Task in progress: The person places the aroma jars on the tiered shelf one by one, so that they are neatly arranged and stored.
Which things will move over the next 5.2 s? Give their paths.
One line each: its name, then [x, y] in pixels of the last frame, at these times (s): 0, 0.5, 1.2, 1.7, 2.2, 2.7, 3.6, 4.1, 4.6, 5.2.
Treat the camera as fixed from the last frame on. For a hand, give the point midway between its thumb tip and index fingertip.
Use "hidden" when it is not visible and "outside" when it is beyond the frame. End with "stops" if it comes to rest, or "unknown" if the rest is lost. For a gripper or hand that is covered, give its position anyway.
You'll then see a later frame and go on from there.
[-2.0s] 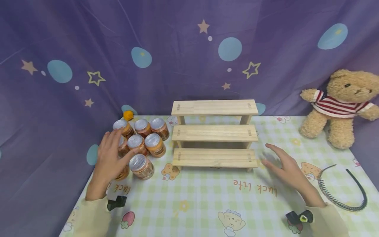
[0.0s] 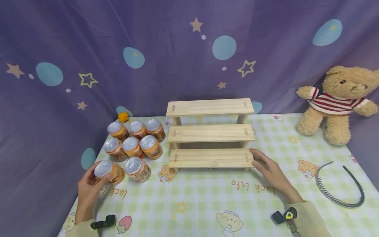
orange aroma jar with silver lid: [110, 172] [109, 173] [100, 165] [106, 149] [124, 134] [148, 120] [193, 103] [210, 97] [224, 96] [232, 95]
left hand: [102, 169] [100, 169] [89, 161] [96, 145] [114, 128] [141, 114] [189, 94] [208, 88] [222, 87] [230, 85]

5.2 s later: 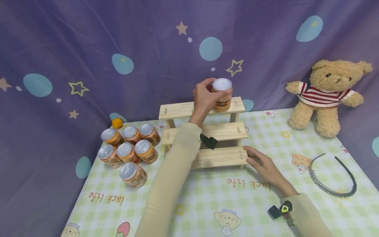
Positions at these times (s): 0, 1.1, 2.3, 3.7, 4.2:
left hand: [219, 85] [200, 91] [140, 141] [126, 170] [125, 171]

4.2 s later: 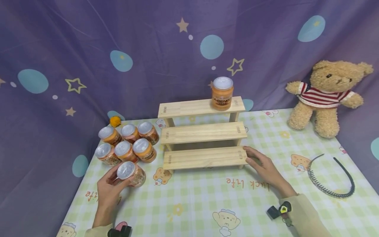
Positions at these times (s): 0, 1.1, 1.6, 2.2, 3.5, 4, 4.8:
orange aroma jar with silver lid: [131, 174] [145, 147] [164, 124] [186, 100] [197, 95] stops
left hand: [123, 170] [137, 142] [158, 118] [183, 93] [194, 86] [180, 90] [128, 122]

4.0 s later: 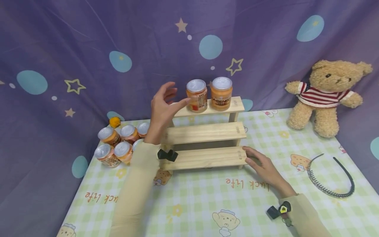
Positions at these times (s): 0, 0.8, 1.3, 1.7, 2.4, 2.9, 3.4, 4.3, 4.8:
orange aroma jar with silver lid: [107, 155] [107, 155] [107, 155] [107, 155] [107, 155] [107, 155] [102, 155] [93, 144] [95, 132]
left hand: [179, 91] [127, 122] [98, 138] [90, 146] [100, 152] [100, 152] [94, 151] [83, 139] [86, 127]

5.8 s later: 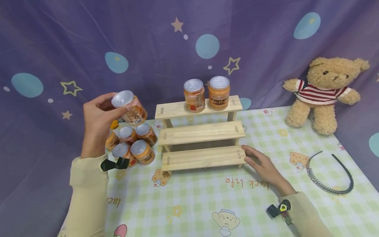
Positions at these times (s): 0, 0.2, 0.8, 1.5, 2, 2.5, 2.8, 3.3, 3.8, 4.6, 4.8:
orange aroma jar with silver lid: [130, 108] [139, 104] [163, 98] [169, 99] stops
left hand: [122, 101] [132, 96] [158, 89] [164, 90] [157, 88] [135, 94] [118, 106] [105, 127] [108, 144] [117, 151] [118, 151]

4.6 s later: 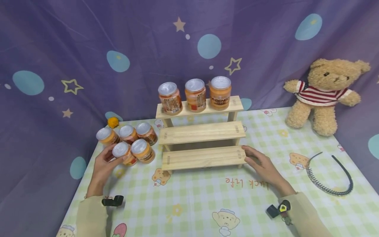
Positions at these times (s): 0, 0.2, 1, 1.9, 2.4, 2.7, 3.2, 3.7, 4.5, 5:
orange aroma jar with silver lid: [124, 154] [124, 154] [123, 155] [111, 151] [107, 145] [110, 140] [126, 133] [150, 128] [192, 127] [207, 124]
left hand: [118, 150] [118, 150] [117, 150] [102, 148] [99, 142] [101, 136] [117, 128] [143, 123] [187, 121] [204, 118]

